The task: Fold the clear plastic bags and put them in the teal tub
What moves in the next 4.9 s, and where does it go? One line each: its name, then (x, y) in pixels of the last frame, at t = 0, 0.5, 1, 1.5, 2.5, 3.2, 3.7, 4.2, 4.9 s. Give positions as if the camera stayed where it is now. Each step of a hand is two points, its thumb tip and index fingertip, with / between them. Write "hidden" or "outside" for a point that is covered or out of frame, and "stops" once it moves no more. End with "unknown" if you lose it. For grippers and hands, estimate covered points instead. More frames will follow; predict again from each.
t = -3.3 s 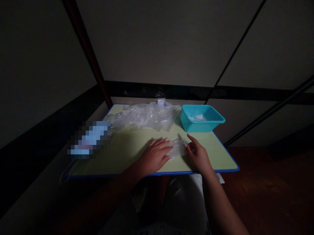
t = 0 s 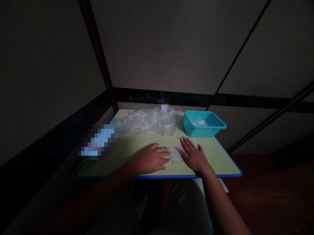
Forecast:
folded clear plastic bag: (175, 155) (177, 153) (172, 145) (152, 157) hidden (155, 156) (154, 159) (156, 158) (160, 157)
left hand: (166, 170)/(171, 163) (169, 163)/(175, 159) (162, 135)/(164, 139) (154, 153)/(152, 159) (170, 156)/(172, 157) (159, 154)/(146, 140) (153, 154)/(154, 145) (153, 153)/(153, 143) (156, 153)/(156, 151)
right hand: (182, 149)/(181, 139) (184, 149)/(182, 139) (196, 144)/(191, 138) (151, 168)/(153, 149) (157, 169)/(160, 150) (156, 170)/(161, 148) (151, 169)/(154, 150) (155, 170)/(159, 149) (159, 171)/(165, 147)

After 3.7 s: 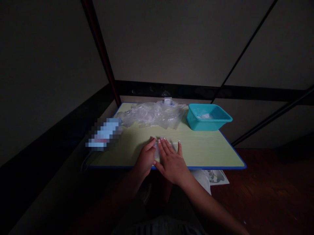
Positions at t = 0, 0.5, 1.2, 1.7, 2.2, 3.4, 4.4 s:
folded clear plastic bag: (158, 151) (160, 150) (165, 149) (174, 149) (168, 147) (172, 147) (177, 145)
left hand: (157, 146)/(158, 137) (157, 146)/(157, 136) (160, 146)/(161, 143) (173, 145)/(174, 136) (164, 150)/(166, 139) (174, 156)/(173, 138) (173, 155)/(176, 142)
right hand: (156, 160)/(158, 142) (159, 161)/(163, 142) (163, 162)/(169, 140) (163, 164)/(169, 142) (170, 157)/(170, 143) (173, 144)/(173, 148) (179, 147)/(178, 145)

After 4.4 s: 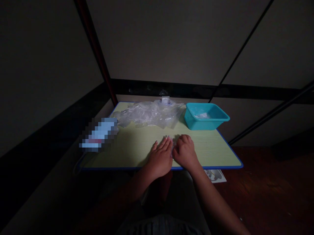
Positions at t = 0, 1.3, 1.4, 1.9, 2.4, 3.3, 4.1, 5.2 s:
folded clear plastic bag: (174, 145) hidden hidden hidden hidden hidden hidden (168, 151)
left hand: (170, 155)/(173, 142) (171, 169)/(173, 159) (171, 169)/(174, 159) (170, 169)/(172, 161) (163, 155)/(166, 154) (163, 151)/(163, 140) (170, 169)/(171, 156) (166, 160)/(167, 146)
right hand: (176, 147)/(175, 145) (167, 154)/(162, 140) (168, 152)/(164, 138) (166, 146)/(164, 135) (164, 147)/(163, 135) (158, 146)/(160, 132) (162, 148)/(161, 136) (172, 150)/(170, 136)

